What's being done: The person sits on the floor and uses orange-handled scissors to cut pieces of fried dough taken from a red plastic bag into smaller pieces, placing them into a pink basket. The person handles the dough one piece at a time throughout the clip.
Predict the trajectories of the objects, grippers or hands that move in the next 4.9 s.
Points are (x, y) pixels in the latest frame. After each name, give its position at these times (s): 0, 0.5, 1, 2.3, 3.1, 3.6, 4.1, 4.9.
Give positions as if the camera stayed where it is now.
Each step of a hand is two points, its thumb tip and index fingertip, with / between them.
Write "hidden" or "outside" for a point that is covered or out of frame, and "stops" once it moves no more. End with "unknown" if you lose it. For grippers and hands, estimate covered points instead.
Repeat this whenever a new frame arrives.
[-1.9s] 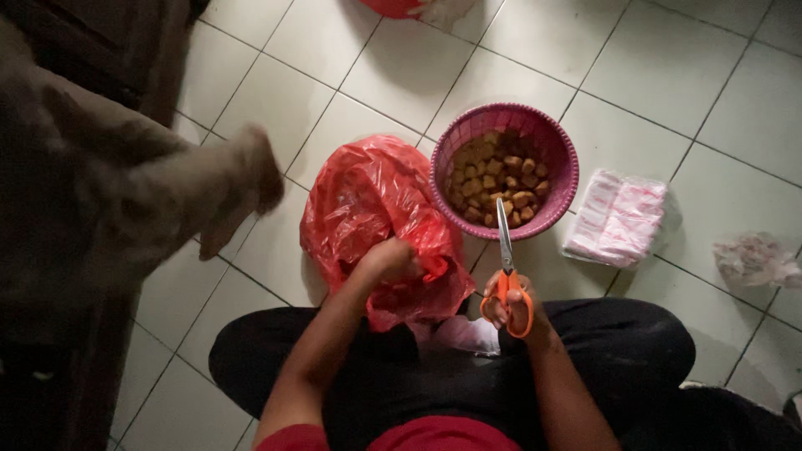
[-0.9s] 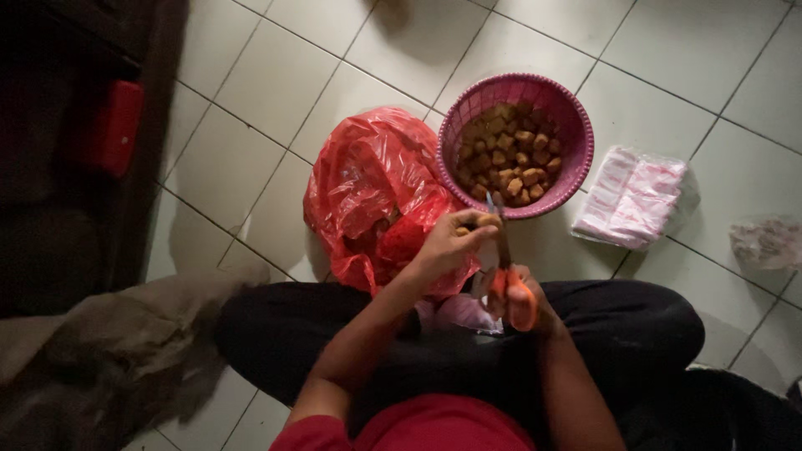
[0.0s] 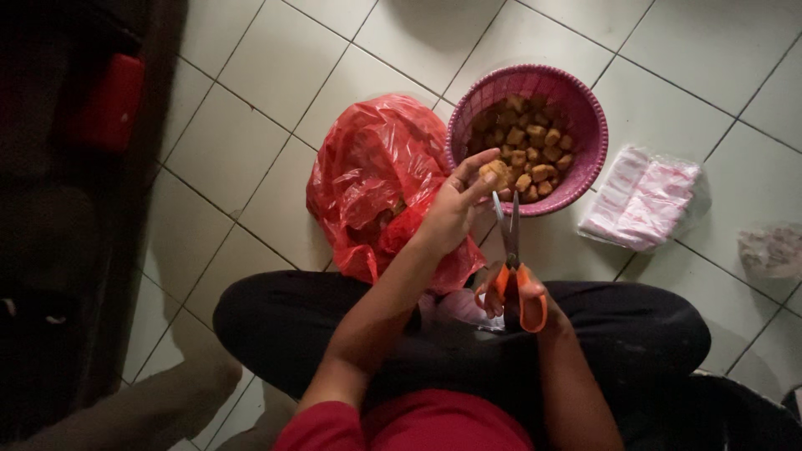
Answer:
orange-handled scissors: (513, 262) (517, 264) (519, 259) (487, 216) (459, 241) (442, 260) (456, 266) (485, 244)
fried dough piece: (495, 175) (515, 227) (489, 211) hidden hidden hidden hidden hidden
fried dough piece: hidden hidden hidden hidden (381, 205) (403, 185) (421, 216) (466, 170)
left hand: (493, 176)/(498, 153) (518, 234)/(519, 196) (490, 219)/(497, 213) (338, 225)/(334, 219) (387, 211)/(385, 203) (405, 184)/(410, 173) (436, 228)/(439, 203) (465, 158)/(477, 153)
right hand: (541, 287)/(486, 288) (517, 295)/(493, 287) (525, 284)/(499, 277) (499, 240)/(467, 238) (472, 263)/(440, 262) (461, 284)/(428, 281) (477, 287)/(441, 295) (505, 271)/(461, 262)

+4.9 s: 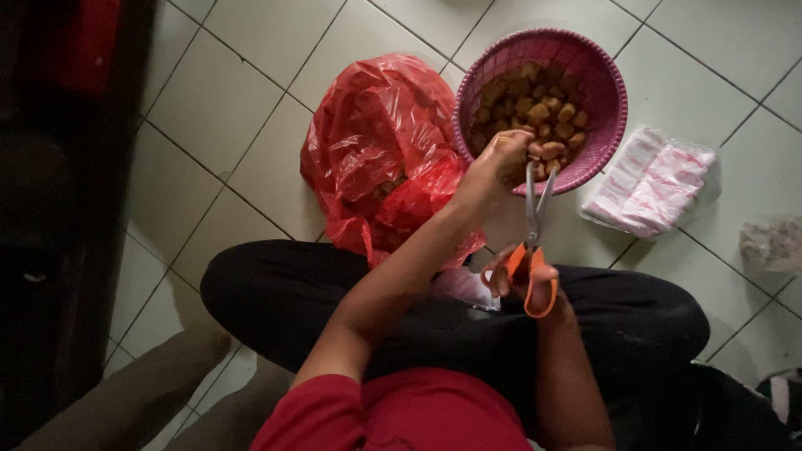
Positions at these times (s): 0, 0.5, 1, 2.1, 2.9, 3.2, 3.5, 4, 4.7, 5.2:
orange-handled scissors: (531, 242) (520, 250) (524, 255) (521, 256) (572, 239) (544, 227) (537, 220) (530, 207) (526, 225) (530, 248)
fried dough piece: (516, 157) (510, 153) (511, 164) (514, 204) hidden hidden hidden hidden hidden hidden
left hand: (517, 142)/(531, 137) (499, 137)/(531, 129) (499, 150)/(533, 143) (508, 197)/(537, 191) (440, 186)/(436, 182) (406, 203)/(391, 202) (402, 183)/(388, 184) (399, 184)/(388, 185) (451, 199)/(454, 203) (505, 168)/(519, 156)
right hand: (555, 274)/(500, 260) (553, 282)/(497, 286) (558, 287)/(496, 282) (526, 293)/(501, 282) (583, 274)/(535, 256) (559, 262)/(516, 247) (543, 247)/(511, 240) (532, 233)/(503, 232) (527, 254)/(500, 253) (562, 282)/(499, 274)

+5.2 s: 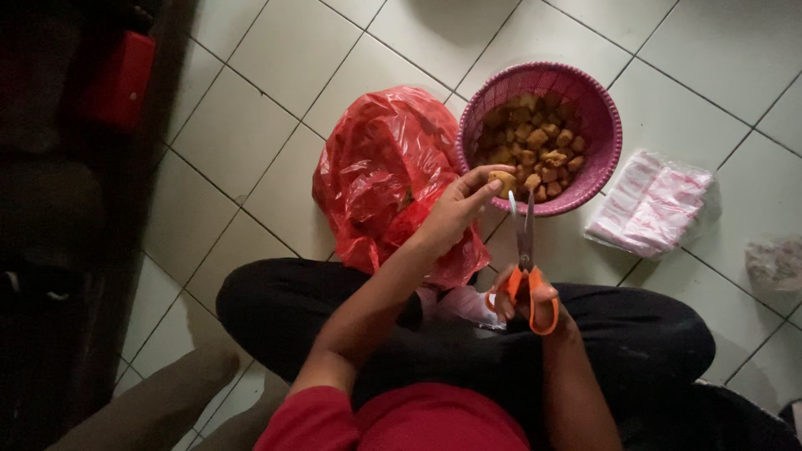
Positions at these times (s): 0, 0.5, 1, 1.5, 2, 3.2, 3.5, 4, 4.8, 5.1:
orange-handled scissors: (525, 262) (524, 269) (558, 247) (533, 247) (531, 257) (535, 226) (534, 228) (543, 245) (512, 243) (510, 241)
fried dough piece: (503, 183) (510, 226) (533, 166) (520, 155) (531, 182) hidden hidden hidden hidden hidden
left hand: (498, 184)/(511, 173) (509, 236)/(512, 230) (524, 175)/(529, 160) (513, 153)/(526, 144) (524, 188)/(529, 167) (390, 223)/(387, 215) (425, 241)/(435, 226) (419, 268)/(422, 248) (433, 257)/(424, 241) (438, 247)/(428, 236)
right hand: (557, 293)/(497, 288) (548, 298)/(503, 297) (573, 283)/(530, 266) (561, 278)/(502, 269) (554, 284)/(498, 271) (543, 255)/(509, 249) (542, 259)/(509, 250) (549, 274)/(516, 265) (505, 258)/(493, 262) (500, 253)/(490, 262)

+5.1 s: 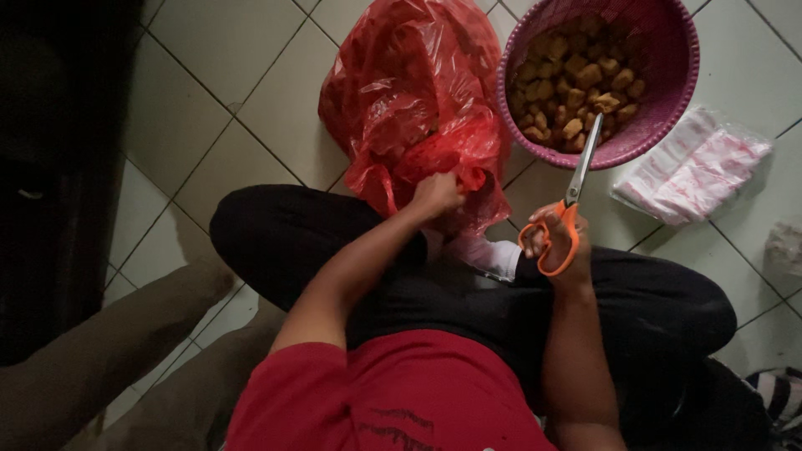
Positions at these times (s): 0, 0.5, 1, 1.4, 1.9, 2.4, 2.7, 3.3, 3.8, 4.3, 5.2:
orange-handled scissors: (570, 200) (578, 208) (596, 219) (600, 211) (669, 227) outside outside outside (727, 316) (629, 272) (682, 154)
small knotted red plastic bag: (449, 153) (455, 156) (456, 161) (455, 156) (467, 149) (596, 192) (679, 217) (694, 238) (682, 221) stops
fried dough piece: hidden hidden hidden hidden hidden (707, 297) outside (755, 211) (653, 148) (681, 77) outside
left hand: (467, 192)/(456, 177) (487, 207)/(483, 204) (466, 210)/(455, 192) (469, 173)/(459, 179) (520, 177)/(521, 187) (755, 293)/(743, 297) outside outside/(796, 329) (674, 121)/(663, 157) (653, 61)/(707, 66) (700, 14)/(738, 4)
right hand: (556, 213)/(538, 221) (563, 219)/(544, 227) (583, 234)/(561, 237) (585, 225)/(564, 232) (655, 245)/(623, 243) outside/(763, 391) outside outside (715, 355)/(662, 312) (664, 326)/(567, 264) (720, 184)/(638, 181)

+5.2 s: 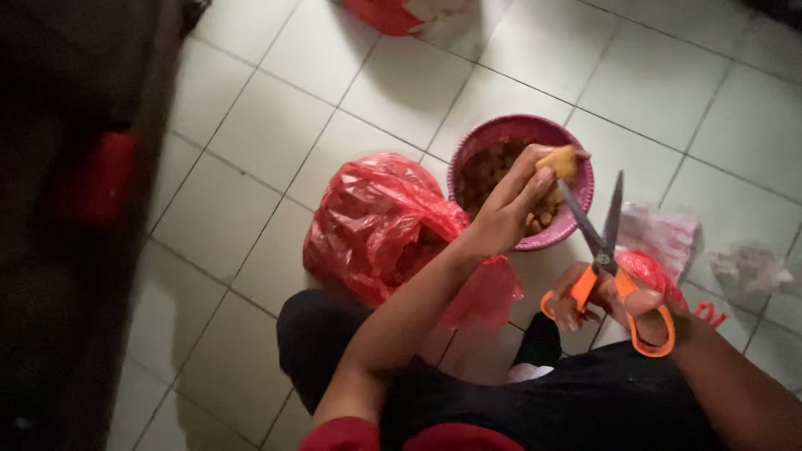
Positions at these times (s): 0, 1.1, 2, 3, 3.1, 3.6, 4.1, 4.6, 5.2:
orange-handled scissors: (603, 261) (584, 285) (629, 254) (586, 287) (586, 287) (588, 287) (625, 247) (630, 247) (609, 252)
fried dough piece: (559, 163) (510, 199) hidden hidden hidden hidden hidden hidden hidden
fried dough piece: hidden hidden hidden (521, 202) (525, 205) (550, 231) hidden hidden hidden
left hand: (555, 176)/(578, 162) (501, 197)/(516, 177) (567, 224)/(575, 206) (511, 205)/(518, 180) (519, 212)/(528, 193) (545, 243)/(539, 237) (531, 191)/(518, 171) (439, 258)/(434, 245) (434, 272)/(430, 260)
right hand: (643, 282)/(581, 288) (624, 324)/(560, 314) (608, 284)/(601, 278) (631, 327)/(557, 316) (633, 324)/(558, 317) (594, 323)/(578, 315) (617, 277)/(613, 270) (618, 279)/(615, 274) (599, 282)/(597, 274)

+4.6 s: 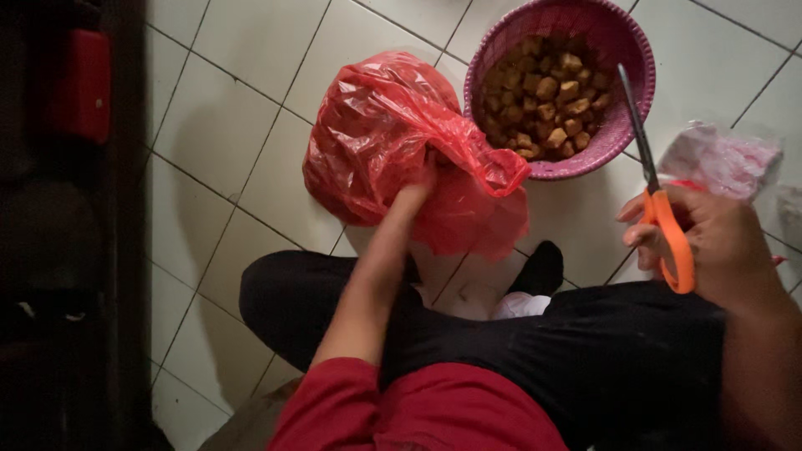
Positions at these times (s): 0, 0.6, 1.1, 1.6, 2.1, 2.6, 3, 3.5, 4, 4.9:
orange-handled scissors: (653, 188) (623, 194) (627, 192) (611, 214) (601, 225) (727, 152) (645, 188) (596, 211) (648, 184) (612, 219)
fried dough piece: hidden hidden hidden (503, 96) (521, 130) (577, 125) (546, 107) (543, 121) (570, 109) (530, 102)
left hand: (437, 181)/(433, 165) (432, 194)/(428, 181) (453, 205)/(452, 195) (499, 97)/(509, 84) (527, 141)/(532, 126) (573, 129)/(582, 111) (539, 116)/(558, 84) (534, 131)/(557, 111) (564, 111)/(587, 108) (519, 114)/(527, 86)
right hand: (628, 227)/(627, 219) (601, 231)/(602, 219) (605, 229)/(605, 219) (655, 265)/(566, 243) (661, 270)/(562, 260) (692, 207)/(662, 199) (683, 242)/(596, 226) (646, 257)/(558, 246) (627, 241)/(617, 227) (657, 280)/(574, 250)

